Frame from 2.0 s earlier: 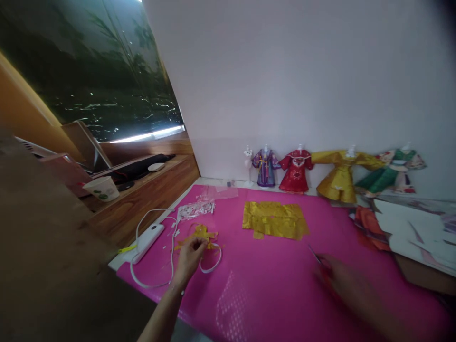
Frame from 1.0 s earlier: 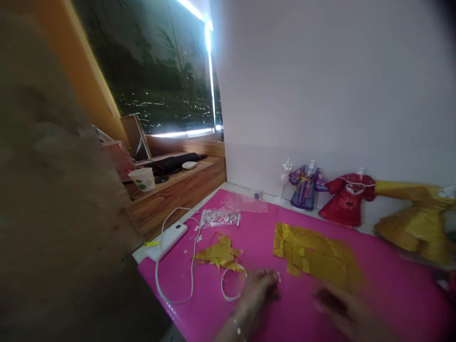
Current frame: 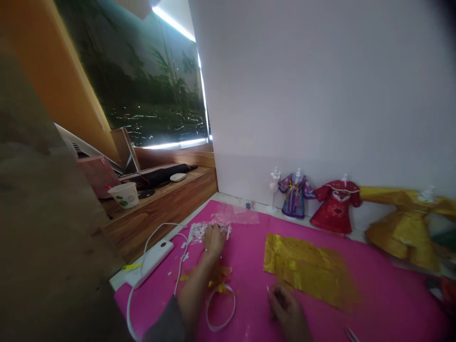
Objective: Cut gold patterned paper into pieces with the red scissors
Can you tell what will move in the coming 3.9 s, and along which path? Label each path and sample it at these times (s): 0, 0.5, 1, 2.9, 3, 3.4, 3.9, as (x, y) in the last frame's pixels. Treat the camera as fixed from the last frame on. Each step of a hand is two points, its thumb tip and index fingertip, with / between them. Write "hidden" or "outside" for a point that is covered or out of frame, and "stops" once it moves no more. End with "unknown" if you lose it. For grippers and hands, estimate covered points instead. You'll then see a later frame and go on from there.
clear plastic bag of white paper strips: (202, 232) (202, 232) (206, 231) (277, 338) stops
left hand: (227, 230)/(223, 228) (225, 227)/(219, 223) (225, 229)/(222, 225) (204, 234)/(201, 230) (197, 234)/(194, 230) (190, 240)/(187, 237) (205, 228)/(202, 224)

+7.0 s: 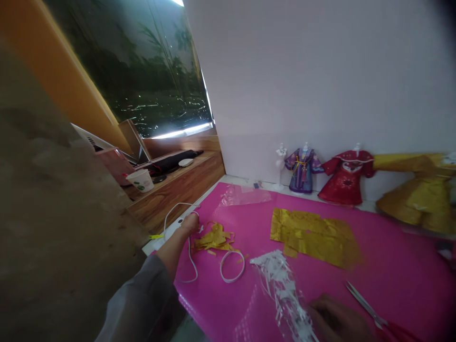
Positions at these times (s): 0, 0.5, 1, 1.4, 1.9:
left hand: (203, 225)/(201, 221) (206, 225)/(204, 222) (207, 227)/(204, 223) (219, 213)/(216, 213) (303, 333)/outside

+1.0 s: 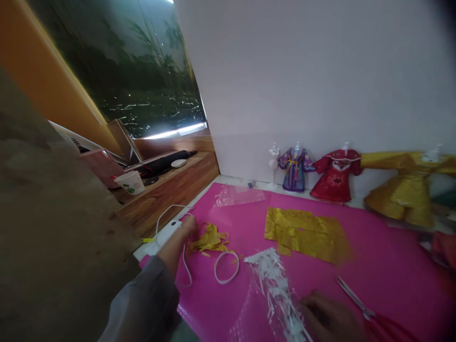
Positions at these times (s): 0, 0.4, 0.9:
left hand: (201, 229)/(198, 225) (212, 215)/(210, 214) (295, 332)/outside

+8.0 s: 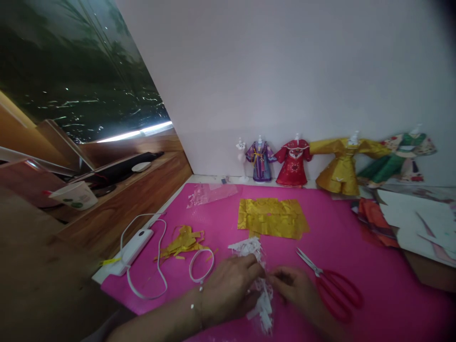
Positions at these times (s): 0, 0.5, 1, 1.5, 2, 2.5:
clear plastic bag of white paper strips: (257, 280) (259, 279) (250, 282) (187, 202) (191, 213) (192, 213)
left hand: (255, 294)/(263, 284) (258, 298)/(258, 301) (238, 273)/(249, 268) (179, 194)/(179, 195) (193, 211)/(190, 209) (191, 212)/(187, 210)

